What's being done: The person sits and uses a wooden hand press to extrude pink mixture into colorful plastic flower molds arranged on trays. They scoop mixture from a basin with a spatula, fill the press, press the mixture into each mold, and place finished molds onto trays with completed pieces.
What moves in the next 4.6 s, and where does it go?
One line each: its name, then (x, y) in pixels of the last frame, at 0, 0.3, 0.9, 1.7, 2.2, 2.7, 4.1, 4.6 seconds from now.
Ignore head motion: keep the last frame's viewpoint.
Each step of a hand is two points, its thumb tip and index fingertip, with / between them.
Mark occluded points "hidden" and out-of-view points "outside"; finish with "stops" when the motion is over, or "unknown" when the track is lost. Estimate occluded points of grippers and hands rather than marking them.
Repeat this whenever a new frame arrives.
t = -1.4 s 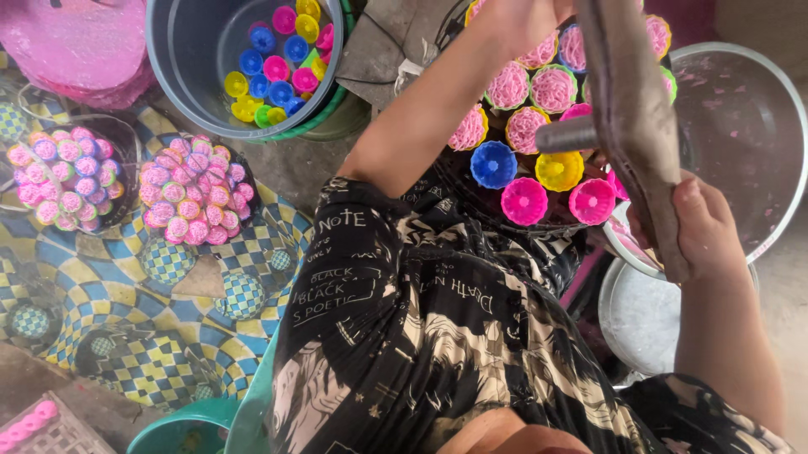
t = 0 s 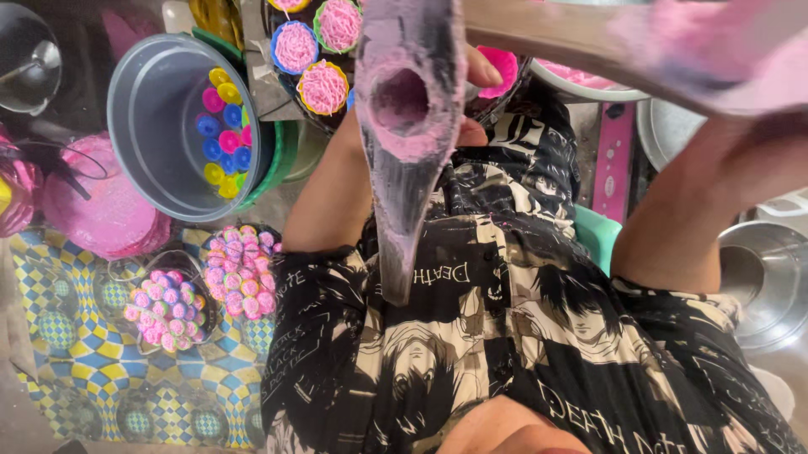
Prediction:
wooden press handle with metal cylinder: (404, 107) (230, 97) (158, 68) (232, 50) (237, 64) (237, 72) (367, 21) (399, 40)
wooden press handle with white plunger: (682, 50) (469, 59) (427, 44) (482, 34) (481, 49) (481, 47) (519, 19) (505, 63)
wooden spatula coated in pink mixture: (681, 80) (681, 80) (681, 80) (645, 103) hidden hidden hidden (546, 52)
left hand: (481, 90)/(482, 35) (312, 96)/(285, 42) (243, 85)/(207, 26) (331, 70)/(289, 24) (336, 90)/(299, 66) (329, 95)/(302, 55) (442, 30)/outside (448, 57)/(444, 0)
right hand: (729, 99)/outside (586, 78)/(578, 71) (602, 150)/(600, 139) (595, 134)/(594, 126) (554, 132)/(557, 125) (524, 121)/(534, 122) (530, 86)/(528, 82) (510, 72)/(512, 75)

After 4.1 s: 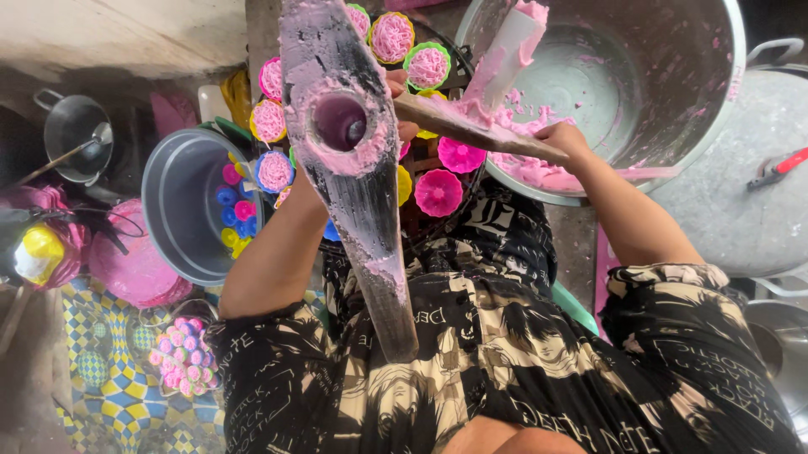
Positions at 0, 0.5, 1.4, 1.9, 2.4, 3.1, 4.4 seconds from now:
wooden press handle with metal cylinder: (343, 132) (375, 141) (408, 112) (447, 107) (448, 148) (467, 124) hidden
wooden press handle with white plunger: (477, 122) (472, 154) (477, 149) (494, 165) (487, 191) (498, 183) hidden
wooden spatula coated in pink mixture: hidden (516, 133) (541, 93) (572, 81) (514, 111) (589, 38) (622, 139)
left hand: (410, 133)/(397, 93) (420, 151)/(413, 107) (429, 137)/(419, 83) (454, 129)/(440, 63) (456, 169)/(454, 111) (470, 150)/(468, 93) unknown
right hand: (527, 142)/(526, 138) (507, 130)/(510, 132) (541, 93)/(537, 97) (571, 88)/(579, 87) (506, 106)/(515, 118) (602, 51)/(597, 53) (603, 137)/(617, 134)

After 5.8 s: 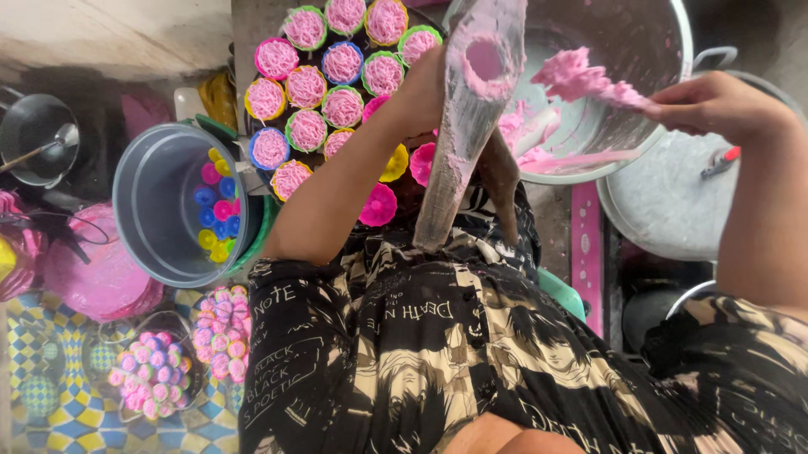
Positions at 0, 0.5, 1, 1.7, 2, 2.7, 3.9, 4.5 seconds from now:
wooden press handle with metal cylinder: (482, 73) (530, 99) (492, 52) (525, 55) (531, 51) (510, 23) (534, 43) (437, 25)
wooden press handle with white plunger: (501, 164) (490, 162) (509, 167) (513, 166) (513, 151) (529, 153) (537, 151) (495, 134)
wooden spatula coated in pink mixture: (625, 96) (657, 41) (732, 6) (668, 33) outside (664, 14) (612, 61) (649, 90)
left hand: (478, 94)/(476, 63) (518, 93)/(522, 73) (497, 59)/(492, 47) (514, 56)/(511, 45) (520, 54)/(513, 37) (508, 36)/(503, 15) (516, 45)/(515, 30) (462, 37)/outside
right hand: (654, 114)/(648, 113) (689, 58)/(678, 21) (726, 38)/(747, 17) (582, 50)/(576, 44) outside (701, 31)/(724, 3) (610, 74)/(630, 65) (650, 98)/(663, 91)

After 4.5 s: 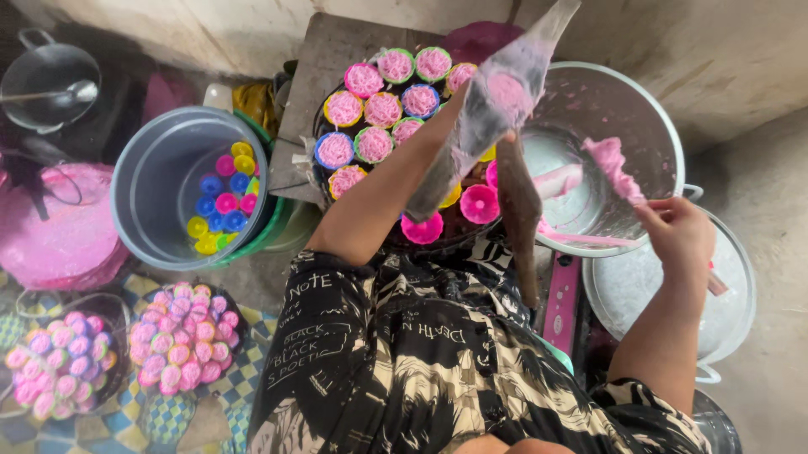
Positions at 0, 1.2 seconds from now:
wooden press handle with metal cylinder: (497, 101) (440, 167)
wooden press handle with white plunger: (521, 199) (527, 147)
left hand: (516, 116)/(526, 90) (441, 198)/(433, 172)
right hand: (638, 208)/(647, 206) (502, 236)/(547, 149)

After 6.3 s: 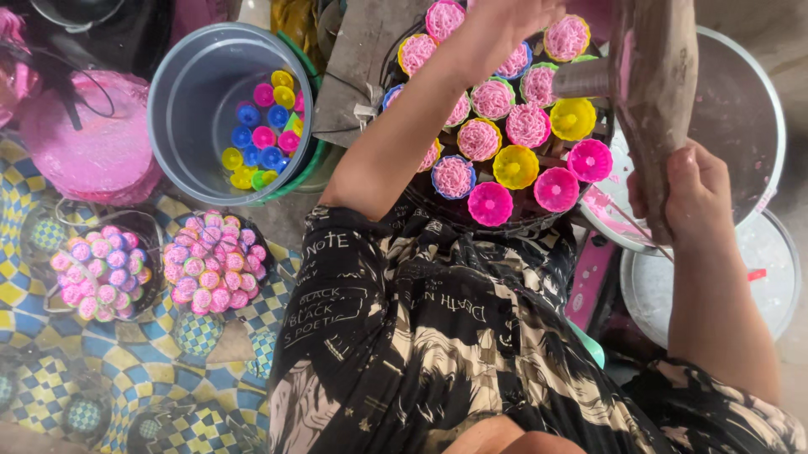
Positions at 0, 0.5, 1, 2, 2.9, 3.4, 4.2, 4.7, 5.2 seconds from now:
wooden press handle with metal cylinder: (606, 78) (411, 175) (411, 187) (419, 197) (640, 203) (532, 159) (490, 94) (459, 125) (457, 125)
wooden press handle with white plunger: (656, 76) (402, 135) (385, 146) (396, 153) (780, 232) (693, 211) (632, 131) (589, 144) (591, 152)
wooden spatula coated in pink mixture: (631, 224) hidden hidden hidden hidden hidden (595, 173) (546, 193) (557, 207)
left hand: (551, 26)/outside (426, 146)/(415, 110) (405, 164)/(379, 115) (413, 175)/(396, 123) (580, 223)/(581, 210) (564, 203)/(590, 166) (540, 137)/(539, 91) (497, 167)/(494, 128) (486, 167)/(488, 129)
right hand: (679, 142)/(643, 159) (547, 107)/(527, 92) (555, 112)/(535, 102) (541, 118)/(521, 106) (663, 244)/(717, 208) (776, 260)/outside (596, 176)/(591, 164) (548, 199)/(542, 191) (565, 216)/(557, 215)

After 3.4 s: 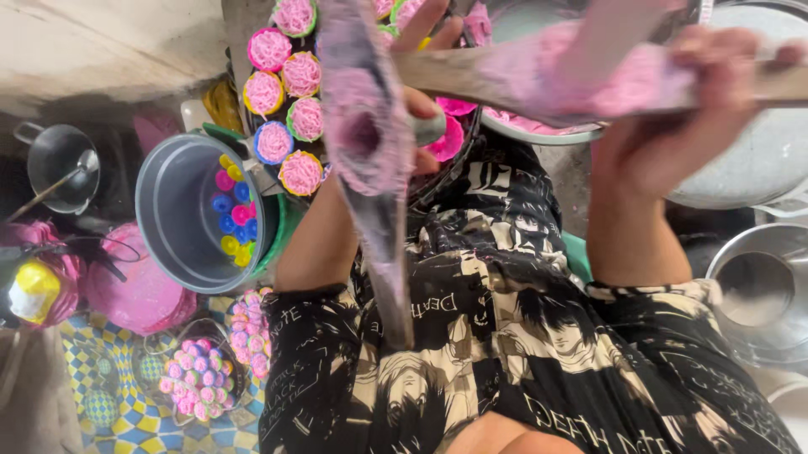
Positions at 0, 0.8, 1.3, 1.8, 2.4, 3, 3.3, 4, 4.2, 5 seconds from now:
wooden press handle with metal cylinder: (362, 132) (261, 107) (263, 147) (267, 146) (260, 162) (292, 138) (495, 71) (509, 35) (506, 15) (528, 51)
wooden press handle with white plunger: (593, 73) (454, 41) (435, 77) (442, 82) (438, 105) (444, 117) (525, 126) (523, 135) (542, 113) (534, 134)
wooden spatula coated in pink mixture: hidden (554, 70) (521, 117) (536, 125) (505, 135) (607, 54) (670, 28) (620, 4) outside outside
left hand: (423, 153)/(423, 104) (354, 109)/(325, 69) (342, 156)/(312, 125) (332, 162)/(307, 129) (323, 181)/(299, 150) (371, 136)/(352, 111) (493, 83)/(489, 60) (504, 52)/(492, 35) (503, 24)/(489, 5) (519, 62)/(511, 47)
right hand: (705, 75)/(740, 36) (555, 74)/(544, 65) (524, 122)/(516, 118) (545, 130)/(539, 134) (503, 140)/(503, 136) (645, 75)/(620, 75) (723, 46)/(680, 45) outside outside (598, 42)/(603, 17)

